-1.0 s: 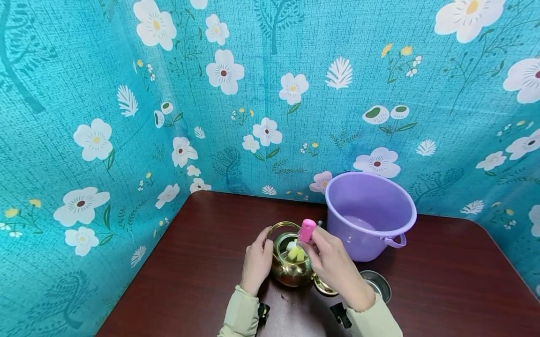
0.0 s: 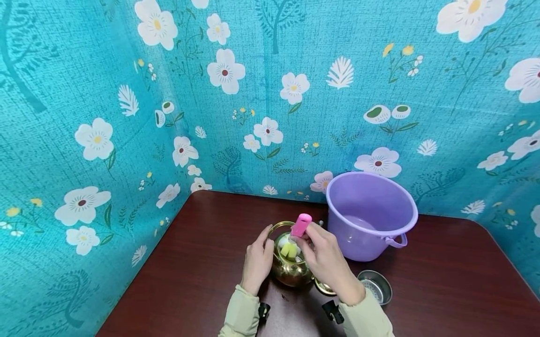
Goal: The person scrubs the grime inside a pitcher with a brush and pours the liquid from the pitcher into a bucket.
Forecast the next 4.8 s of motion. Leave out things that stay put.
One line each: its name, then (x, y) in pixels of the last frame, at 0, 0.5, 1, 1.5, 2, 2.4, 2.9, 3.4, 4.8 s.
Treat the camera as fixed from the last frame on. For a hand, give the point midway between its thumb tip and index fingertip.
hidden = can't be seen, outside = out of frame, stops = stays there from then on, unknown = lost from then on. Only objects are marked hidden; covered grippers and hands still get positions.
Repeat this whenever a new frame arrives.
yellow sponge brush with pink handle: (294, 240) (299, 238) (302, 240) (302, 241) (298, 237) (300, 234) (306, 237) (305, 240) (321, 261)
right hand: (298, 237) (304, 235) (308, 236) (307, 236) (303, 233) (307, 232) (313, 233) (312, 238) (331, 269)

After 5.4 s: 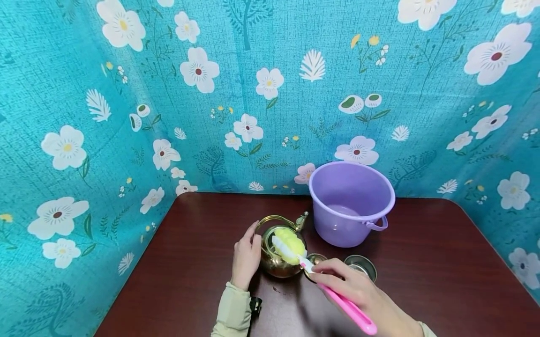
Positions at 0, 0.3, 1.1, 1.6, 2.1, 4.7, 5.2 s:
yellow sponge brush with pink handle: (304, 262) (311, 257) (444, 261) (446, 290) (437, 294) (430, 300) (424, 289)
right hand: (322, 290) (334, 293) (464, 319) (453, 332) outside outside (387, 293)

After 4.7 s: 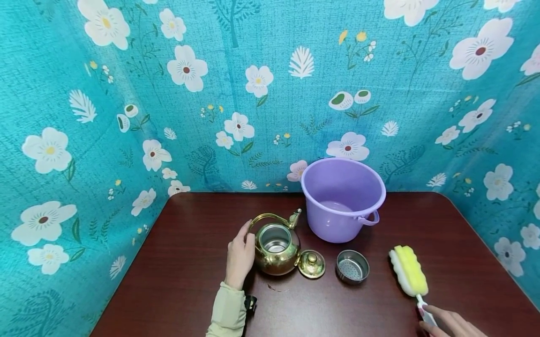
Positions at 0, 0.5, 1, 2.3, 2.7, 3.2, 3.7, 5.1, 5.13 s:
gold metal teapot pitcher: (277, 248) (276, 249) (275, 248) (274, 249) (274, 248) (274, 248) (272, 246) (269, 219) (269, 218)
left hand: (254, 226) (255, 226) (258, 228) (260, 237) (259, 237) (260, 240) (256, 239) (248, 211) (249, 210)
right hand: (419, 335) (378, 287) (317, 239) (289, 228) (289, 227) (288, 228) (286, 225) (287, 205) (288, 203)

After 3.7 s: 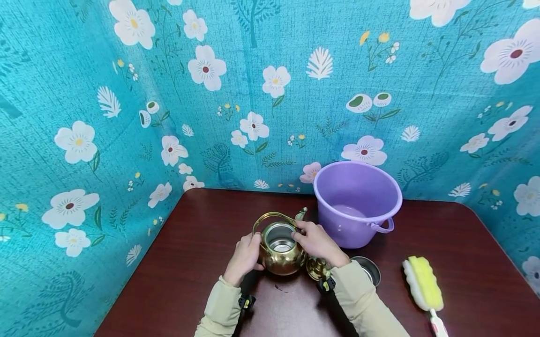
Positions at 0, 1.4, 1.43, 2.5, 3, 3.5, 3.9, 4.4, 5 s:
gold metal teapot pitcher: (282, 247) (280, 220) (280, 219) (326, 189) (342, 183) (353, 180) (358, 179) stops
left hand: (266, 238) (259, 210) (260, 209) (309, 177) (323, 171) (334, 171) (340, 174) (346, 178) (349, 184)
right hand: (297, 227) (298, 206) (300, 205) (353, 173) (371, 169) (382, 173) (385, 176) (388, 179) (390, 177)

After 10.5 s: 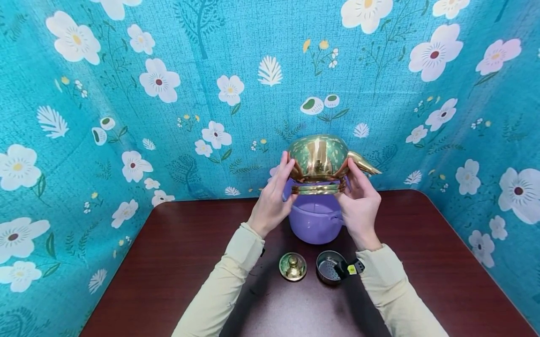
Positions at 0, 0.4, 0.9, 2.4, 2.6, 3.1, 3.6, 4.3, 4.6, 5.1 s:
gold metal teapot pitcher: (318, 162) (318, 162) (319, 162) (320, 163) (320, 163) (318, 165) (315, 169) (309, 174) stops
right hand: (346, 174) (347, 174) (348, 174) (348, 175) (349, 176) (347, 178) (341, 177) (333, 177) (331, 176) (334, 171)

